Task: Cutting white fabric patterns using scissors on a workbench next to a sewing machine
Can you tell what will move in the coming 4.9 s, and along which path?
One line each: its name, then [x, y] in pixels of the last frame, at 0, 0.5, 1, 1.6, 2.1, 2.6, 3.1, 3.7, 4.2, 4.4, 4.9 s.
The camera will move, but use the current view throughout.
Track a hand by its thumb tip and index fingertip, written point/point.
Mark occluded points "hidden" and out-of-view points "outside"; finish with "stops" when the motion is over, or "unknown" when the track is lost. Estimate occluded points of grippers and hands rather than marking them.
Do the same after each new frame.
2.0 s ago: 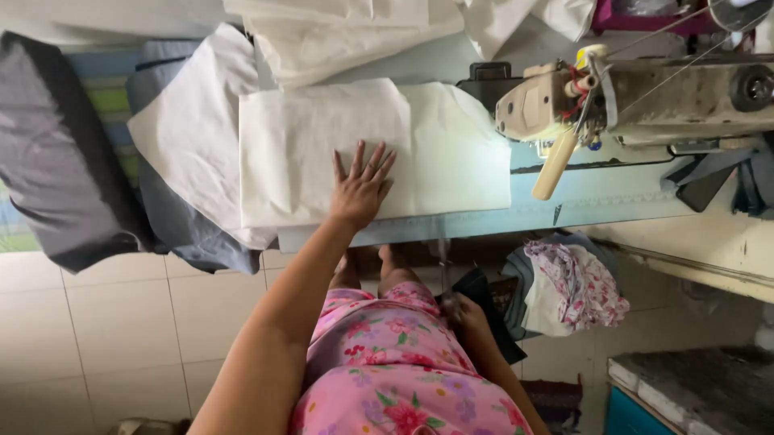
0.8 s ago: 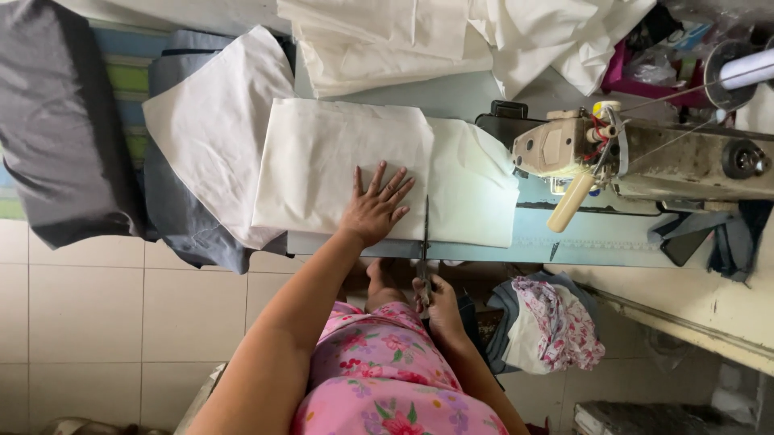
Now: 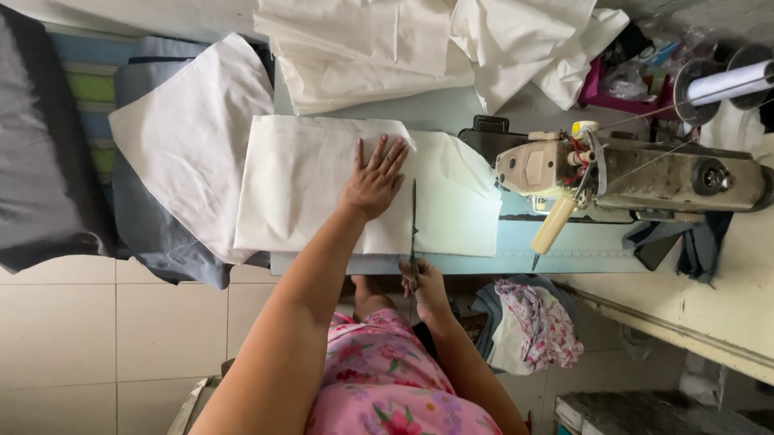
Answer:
metal tailor scissors: [414, 242] [413, 224] [415, 206] [414, 184] [448, 194] [476, 309] [463, 285] [441, 279] [434, 313] [422, 293] [426, 288]
folded white fabric stack: [327, 185] [327, 185] [327, 185] [327, 185] [327, 185] [327, 185] [345, 193] [407, 166] stops
small white fabric offcut: [457, 196] [457, 196] [457, 196] [457, 196] [457, 196] [460, 99] [569, 86] stops
left hand: [402, 177]/[407, 148] [403, 176]/[406, 147] [399, 170]/[402, 142] [401, 172]/[400, 137] [408, 178]/[413, 150] [468, 109]/[476, 89] [395, 187]/[380, 157] [411, 185]/[418, 153] [424, 243]/[436, 203] [408, 216]/[424, 194] [406, 214]/[410, 185]
right hand: [398, 261]/[406, 277] [400, 241]/[407, 260] [407, 217]/[410, 239] [402, 198]/[409, 216] [428, 211]/[433, 228] [456, 332]/[468, 346] [457, 312]/[463, 322] [431, 307]/[434, 316] [432, 345]/[435, 352] [414, 330]/[424, 336] [416, 316]/[415, 324]

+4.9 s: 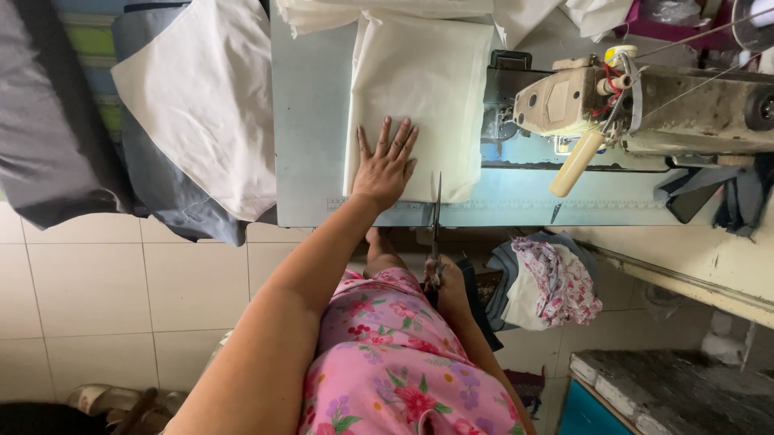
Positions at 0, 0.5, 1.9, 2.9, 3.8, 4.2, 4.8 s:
metal tailor scissors: [435, 239] [434, 237] [434, 234] [436, 237] [435, 218] [435, 211] [438, 208]
folded white fabric stack: [417, 109] [417, 109] [410, 123] [414, 143] [412, 146] [410, 153] [413, 155]
left hand: [414, 160]/[418, 129] [418, 166]/[424, 139] [426, 212]/[421, 152] [423, 181]/[420, 163] [430, 205]/[427, 146] [425, 191]/[427, 152] [429, 158]/[433, 124]
right hand: [425, 267]/[425, 275] [426, 257]/[425, 269] [423, 253]/[426, 272] [422, 254]/[428, 271] [421, 235]/[424, 259] [422, 229]/[427, 247] [423, 226]/[426, 246]

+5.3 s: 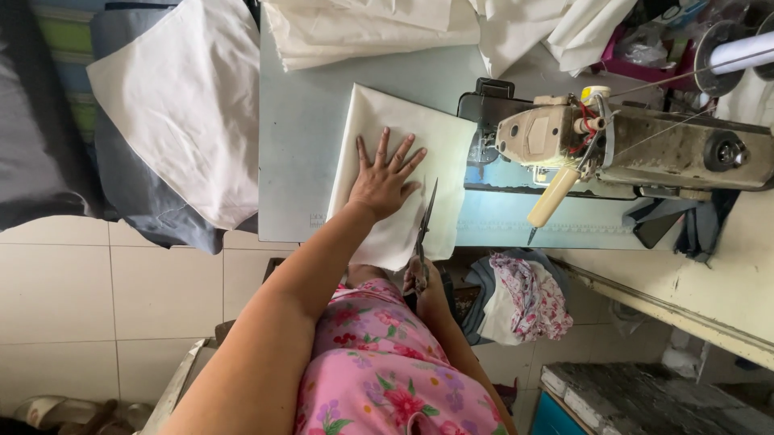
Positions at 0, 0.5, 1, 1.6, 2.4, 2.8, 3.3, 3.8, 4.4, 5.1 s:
folded white fabric stack: [402, 176] [400, 175] [397, 182] [396, 185] [392, 192] [389, 197] [386, 202] [373, 206] [373, 206] [368, 214]
left hand: [420, 186]/[426, 151] [424, 200]/[424, 151] [421, 211]/[417, 160] [415, 171]/[424, 141] [420, 196]/[422, 156] [418, 207]/[418, 168] [415, 219]/[416, 178] [413, 230]/[415, 190] [411, 217]/[418, 185] [405, 237]/[414, 203]

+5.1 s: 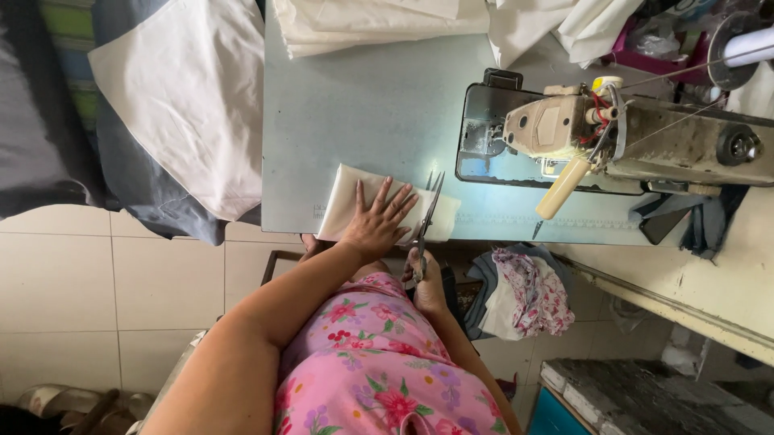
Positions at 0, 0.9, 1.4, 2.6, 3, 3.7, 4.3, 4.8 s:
metal tailor scissors: [422, 230] [478, 277] [470, 252] [447, 248] [455, 241] [444, 245] [450, 250] [458, 247]
folded white fabric stack: [373, 205] [375, 170] [370, 125] [367, 149] [367, 151] [365, 162] [366, 173] [367, 182]
left hand: [410, 229]/[419, 195] [368, 148]/[355, 107] [368, 183]/[389, 178] [393, 169]/[400, 146] [395, 177]/[404, 151] [392, 195]/[406, 167] [391, 206]/[408, 182] [387, 217]/[407, 194]
right hand: [411, 243]/[408, 262] [448, 281]/[452, 293] [437, 274]/[443, 282] [463, 272]/[425, 268] [464, 257]/[434, 267] [447, 263]/[422, 270] [449, 265]/[426, 274] [454, 253]/[429, 261]

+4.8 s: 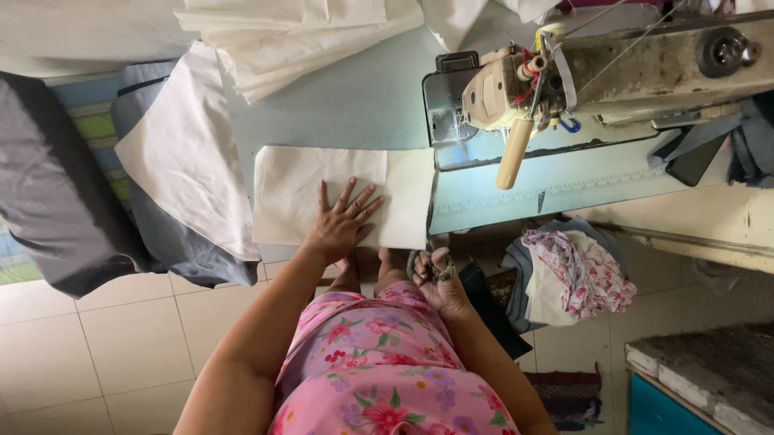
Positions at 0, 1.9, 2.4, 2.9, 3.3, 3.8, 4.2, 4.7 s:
metal tailor scissors: [429, 239] [605, 155] stops
large curved white fabric piece: [187, 150] [187, 150] [229, 155] [204, 155] [258, 134] [297, 180] stops
left hand: [372, 226]/[384, 199] [266, 1]/outside [233, 242]/[219, 248] [186, 235]/[187, 236] [357, 143]/[359, 134] [376, 194]/[371, 184] [368, 196]/[367, 183] [365, 199]/[359, 182]
right hand: [445, 246]/[425, 259] [591, 194]/[608, 189] [409, 189]/[400, 170] [417, 178]/[410, 155] [359, 155]/[351, 159] [376, 191]/[374, 195] [366, 201]/[378, 203] [359, 206]/[371, 205]

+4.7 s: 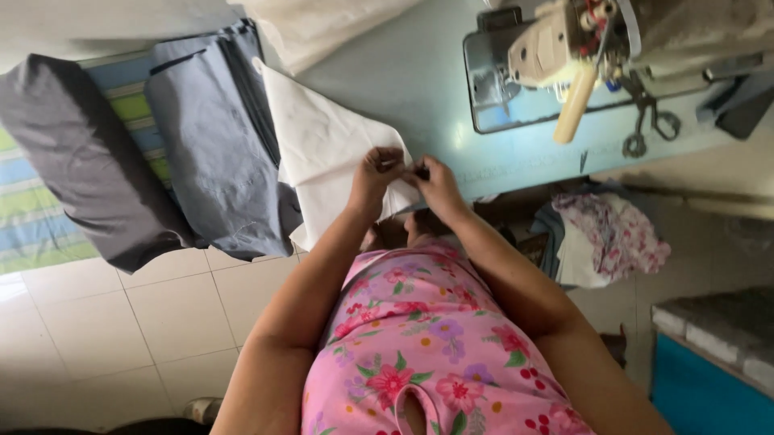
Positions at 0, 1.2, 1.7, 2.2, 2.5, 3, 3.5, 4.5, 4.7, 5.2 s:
large curved white fabric piece: [333, 155] [324, 193] outside [237, 156] [292, 177] [314, 1] [324, 111] [373, 141] [388, 155] [414, 163]
left hand: [405, 166]/[398, 150] [235, 149]/[245, 142] unknown
right hand: [401, 173]/[412, 173] [430, 155]/[438, 150] [729, 27]/[733, 39] [498, 188]/[492, 172] [445, 121]/[441, 109] outside outside/[538, 4] [481, 176]/[477, 170] [506, 151]/[501, 152] [532, 151]/[530, 147]

